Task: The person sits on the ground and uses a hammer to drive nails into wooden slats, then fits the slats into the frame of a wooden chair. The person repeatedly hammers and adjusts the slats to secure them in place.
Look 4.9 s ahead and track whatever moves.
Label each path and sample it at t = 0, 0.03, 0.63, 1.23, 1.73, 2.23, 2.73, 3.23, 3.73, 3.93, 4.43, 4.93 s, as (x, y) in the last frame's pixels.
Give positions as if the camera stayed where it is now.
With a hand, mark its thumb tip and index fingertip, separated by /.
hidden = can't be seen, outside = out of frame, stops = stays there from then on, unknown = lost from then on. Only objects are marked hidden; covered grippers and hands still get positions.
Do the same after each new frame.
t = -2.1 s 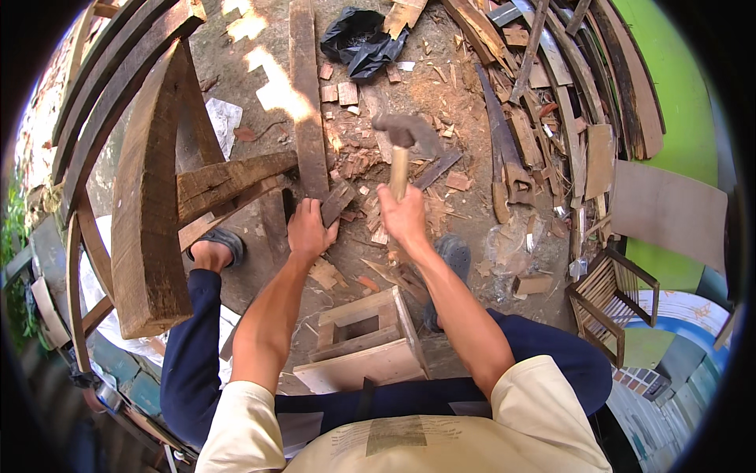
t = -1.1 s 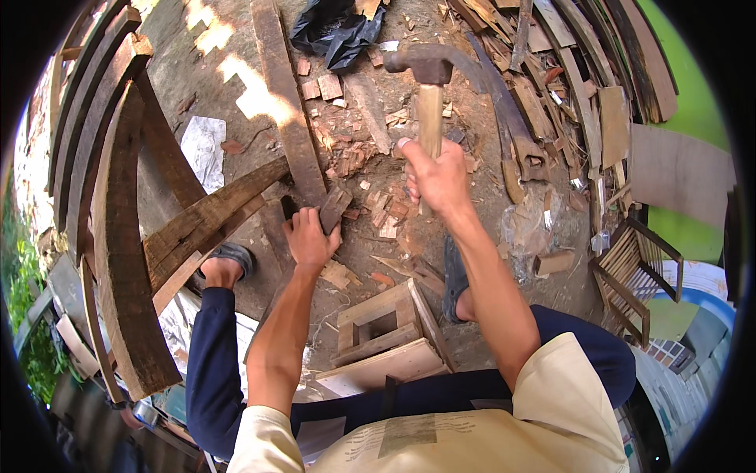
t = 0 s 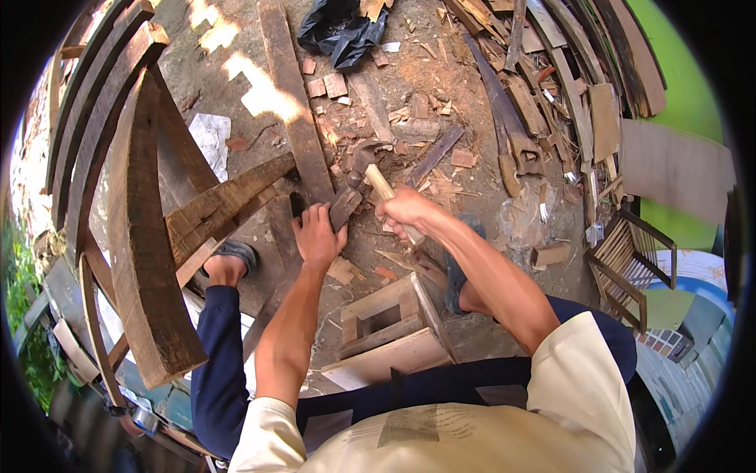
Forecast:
claw hammer with wooden handle: (378, 181) (380, 179) (408, 169) (422, 212) (427, 213) (440, 195) (429, 208) (392, 222) (390, 196) (388, 205) (405, 192) (382, 205)
right hand: (381, 203)/(388, 208) (382, 199)/(388, 203) (389, 203)/(396, 210) (399, 225)/(399, 234) (405, 210)/(407, 223) (401, 218)/(403, 227) (402, 223)/(403, 221) (393, 234)/(398, 231) (388, 223)/(393, 220) (388, 224)/(393, 220) (392, 218)/(395, 224) (384, 222)/(388, 226)

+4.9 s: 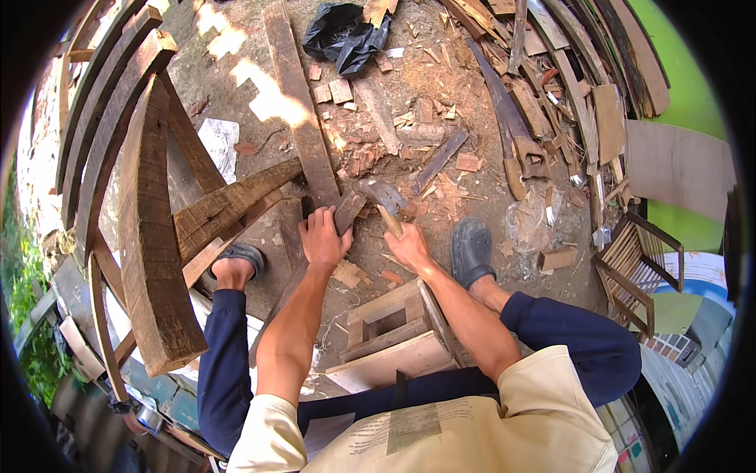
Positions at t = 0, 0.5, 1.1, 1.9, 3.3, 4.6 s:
claw hammer with wooden handle: (386, 209) (413, 164) (449, 146) (406, 178) (400, 193) (403, 208)
right hand: (388, 226)/(393, 230) (399, 200)/(404, 211) (412, 180)/(411, 187) (396, 206)/(398, 210) (397, 223)/(400, 229) (390, 238)/(394, 245)

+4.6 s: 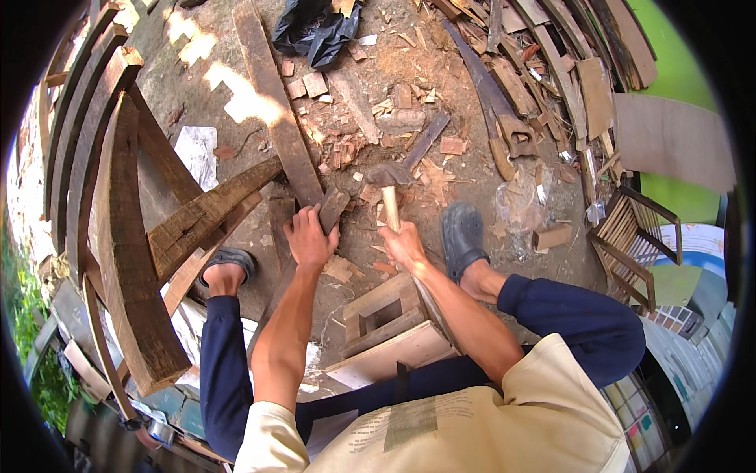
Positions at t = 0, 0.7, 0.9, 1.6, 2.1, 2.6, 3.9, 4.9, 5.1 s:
claw hammer with wooden handle: (390, 199) (381, 206) (393, 182) (392, 196) (416, 182) (396, 196) (449, 189) (449, 360) (455, 349)
long dark wooden slat: (332, 209) (332, 211) (330, 210) (326, 214) (329, 212) (331, 211) (298, 265) (350, 359) (354, 354)
left hand: (334, 229)/(317, 206) (335, 228)/(318, 207) (333, 227)/(315, 207) (330, 229)/(312, 208) (333, 226)/(316, 207) (332, 228)/(315, 207) (298, 229)/(304, 223) (388, 307)/(395, 282) (394, 296)/(391, 273)
right hand: (379, 230)/(384, 237) (382, 219)/(385, 225) (383, 209)/(388, 218) (370, 218)/(375, 229) (382, 210)/(383, 216) (377, 213)/(379, 221) (477, 212)/(477, 198) (419, 396)/(451, 357) (419, 394)/(445, 345)

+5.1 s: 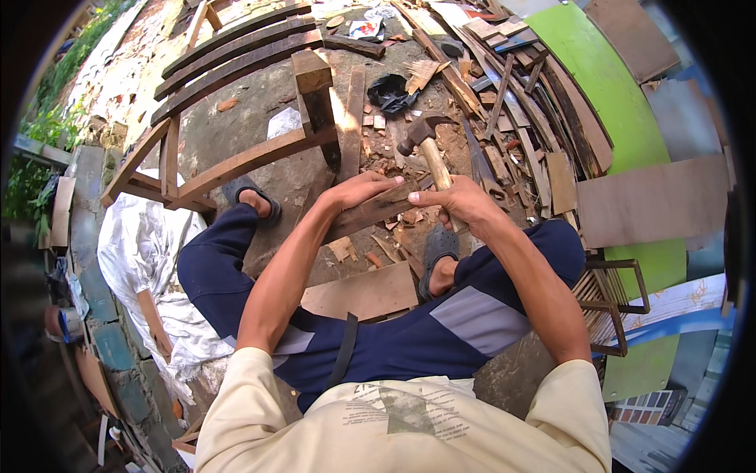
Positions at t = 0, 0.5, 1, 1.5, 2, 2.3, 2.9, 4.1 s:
claw hammer with wooden handle: (432, 156) (433, 151) (526, 127) (571, 174) (574, 220) (570, 219) (561, 217) (415, 168)
long dark wooden slat: (354, 219) (327, 225) (388, 197) (416, 196) (401, 194) (387, 191) (368, 193) (306, 195)
left hand: (397, 183)/(394, 195) (284, 191)/(278, 196) (282, 227)/(303, 236) (333, 211)/(337, 214) (315, 199)/(325, 191) (277, 191)/(305, 173) (242, 231)/(283, 193) (231, 185)/(256, 190)
right hand: (407, 194)/(425, 204) (412, 185)/(430, 195) (494, 147)/(503, 150) (559, 168)/(565, 172) (569, 203)/(574, 203) (565, 201)/(570, 202) (555, 197)/(559, 198) (405, 192)/(421, 200)

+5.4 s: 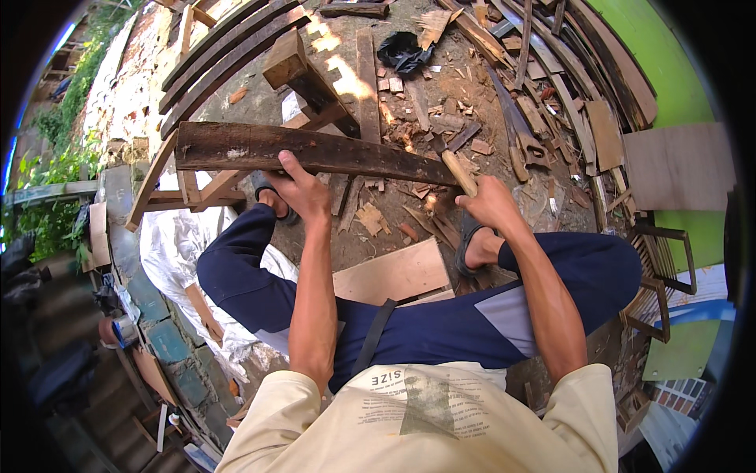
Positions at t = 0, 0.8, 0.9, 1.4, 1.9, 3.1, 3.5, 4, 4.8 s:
claw hammer with wooden handle: (457, 171) (436, 138) (431, 125) (443, 101) (440, 77) (509, 207) (532, 189) stops
long dark wooden slat: (325, 153) (320, 125) (320, 123) (336, 113) (345, 83) (337, 152) (335, 147) (336, 160) (342, 166)
left hand: (290, 151)/(271, 152) (328, 133)/(286, 124) (336, 130)/(289, 124) (370, 120)/(316, 112) (357, 107)/(335, 94) (210, 146)/(227, 152) (230, 142)/(224, 148) (223, 157)/(236, 160) (228, 169)/(242, 174)
right hand: (458, 201)/(475, 198) (442, 168)/(453, 158) (437, 162)/(448, 151) (427, 149)/(442, 141) (390, 142)/(413, 111) (495, 192)/(495, 195) (481, 165)/(483, 157) (381, 171)/(383, 151) (414, 165)/(418, 167)

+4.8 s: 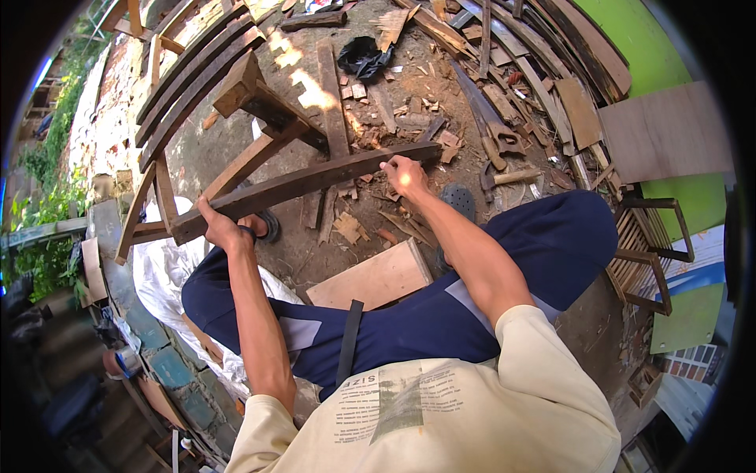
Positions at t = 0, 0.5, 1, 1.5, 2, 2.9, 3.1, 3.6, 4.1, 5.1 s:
long dark wooden slat: (310, 180) (309, 180) (308, 180) (299, 184) (294, 189) (294, 145) (325, 92) (299, 105) (292, 116) (190, 30)
left hand: (199, 196)/(216, 199) (197, 195)/(216, 198) (199, 197)/(216, 198) (206, 209)/(212, 193) (194, 226)/(218, 190) (168, 201)/(189, 184) (168, 219)/(179, 211) (173, 200)/(189, 184) (175, 204)/(184, 197) (142, 196)/(158, 200)
right hand: (383, 169)/(389, 170) (358, 173)/(363, 169) (358, 171)/(365, 173) (305, 169)/(298, 154) (308, 168)/(312, 167) (403, 124)/(392, 88) (431, 76)/(415, 31) (437, 90)/(416, 42) (421, 100)/(395, 55) (241, 34)/outside

